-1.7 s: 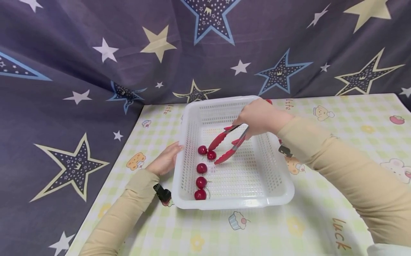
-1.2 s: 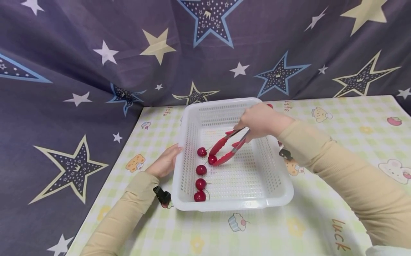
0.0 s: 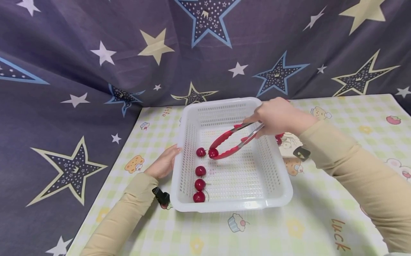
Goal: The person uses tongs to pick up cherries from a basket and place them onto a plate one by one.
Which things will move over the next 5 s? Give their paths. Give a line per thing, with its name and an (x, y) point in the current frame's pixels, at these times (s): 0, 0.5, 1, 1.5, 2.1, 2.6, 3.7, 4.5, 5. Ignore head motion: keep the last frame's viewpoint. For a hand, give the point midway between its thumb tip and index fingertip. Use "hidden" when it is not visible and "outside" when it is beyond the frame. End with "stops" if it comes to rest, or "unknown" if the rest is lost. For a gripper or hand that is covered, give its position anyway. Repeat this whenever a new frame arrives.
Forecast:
red-tipped metal tongs: (241, 134) (249, 133) (260, 128) (273, 122) (300, 117) (320, 118) (326, 138) (324, 140) (324, 141)
red cherry: (213, 153) (218, 149) (224, 139) (235, 130) (256, 121) (274, 121) (288, 139) (288, 144) (287, 144)
right hand: (245, 131) (254, 130) (268, 125) (285, 120) (312, 116) (330, 118) (339, 138) (334, 140) (335, 139)

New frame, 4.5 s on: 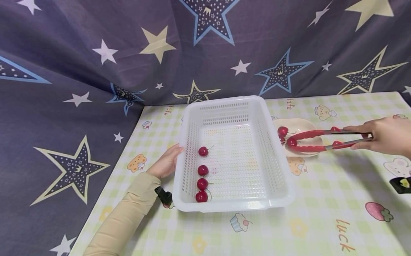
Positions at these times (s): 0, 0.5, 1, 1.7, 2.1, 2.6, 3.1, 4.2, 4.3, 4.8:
red-tipped metal tongs: (329, 139) (329, 140) (330, 139) (332, 136) (334, 135) (338, 129) (333, 121) (322, 107) (318, 107) (289, 112)
right hand: (339, 139) (340, 138) (341, 138) (344, 139) (340, 134) (345, 128) (340, 122) (330, 110) (328, 110) (300, 112)

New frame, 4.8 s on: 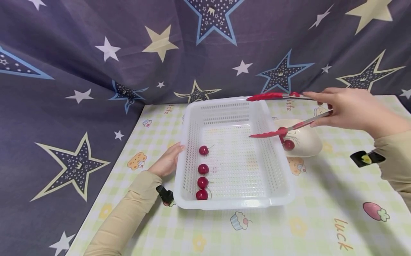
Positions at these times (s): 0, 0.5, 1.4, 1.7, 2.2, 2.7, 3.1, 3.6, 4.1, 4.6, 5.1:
red-tipped metal tongs: (290, 112) (267, 118) (231, 129) (229, 133) (229, 135) (226, 138) (226, 139) (225, 141) (225, 141) (229, 138) (239, 136)
red cherry: (204, 151) (204, 151) (204, 151) (204, 151) (204, 151) (204, 151) (204, 152) (205, 155) (203, 154) (204, 151) (211, 147)
right hand: (301, 112) (272, 116) (235, 126) (231, 130) (231, 132) (229, 135) (229, 138) (230, 141) (230, 139) (234, 135) (245, 132)

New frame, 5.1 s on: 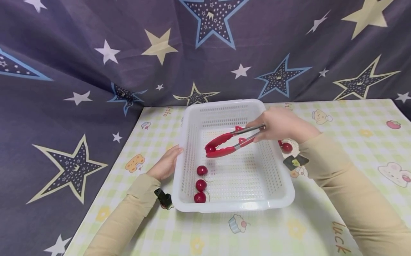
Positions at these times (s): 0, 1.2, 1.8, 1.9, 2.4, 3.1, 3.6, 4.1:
red-tipped metal tongs: (238, 139) (278, 136) (290, 135) (292, 135) (307, 132) (331, 132) (329, 134) (326, 138)
red cherry: (210, 149) (244, 137) (253, 135) (255, 135) (268, 130) (293, 126) (295, 129) (293, 135)
right hand: (244, 135) (290, 136) (302, 137) (304, 136) (318, 134) (340, 129) (337, 133) (336, 139)

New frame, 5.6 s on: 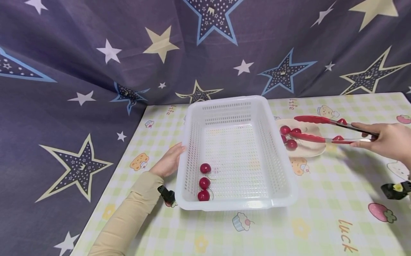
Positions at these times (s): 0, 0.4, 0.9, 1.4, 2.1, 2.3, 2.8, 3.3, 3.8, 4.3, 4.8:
red-tipped metal tongs: (334, 132) (335, 129) (336, 128) (331, 119) (295, 110) (278, 115) (253, 125) (236, 139) (232, 145) stops
right hand: (345, 135) (343, 132) (344, 131) (343, 122) (307, 112) (289, 116) (260, 123) (242, 135) (236, 141) (234, 145) (235, 145)

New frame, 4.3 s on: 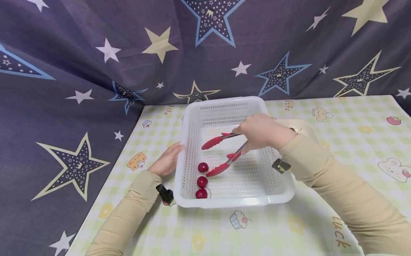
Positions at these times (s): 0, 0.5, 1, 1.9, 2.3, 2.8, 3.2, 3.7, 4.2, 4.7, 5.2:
red-tipped metal tongs: (228, 148) (229, 146) (227, 147) (226, 146) (233, 143) (243, 142) (248, 141) (262, 143) (279, 141) (300, 137) (327, 134)
red cherry: (203, 168) (203, 168) (203, 168) (204, 162) (208, 156) (212, 152) (213, 147) (225, 144) (239, 141) (258, 132) (283, 124)
right hand: (232, 144) (233, 144) (232, 145) (235, 147) (244, 143) (253, 138) (259, 139) (275, 143) (292, 144) (316, 141) (339, 135)

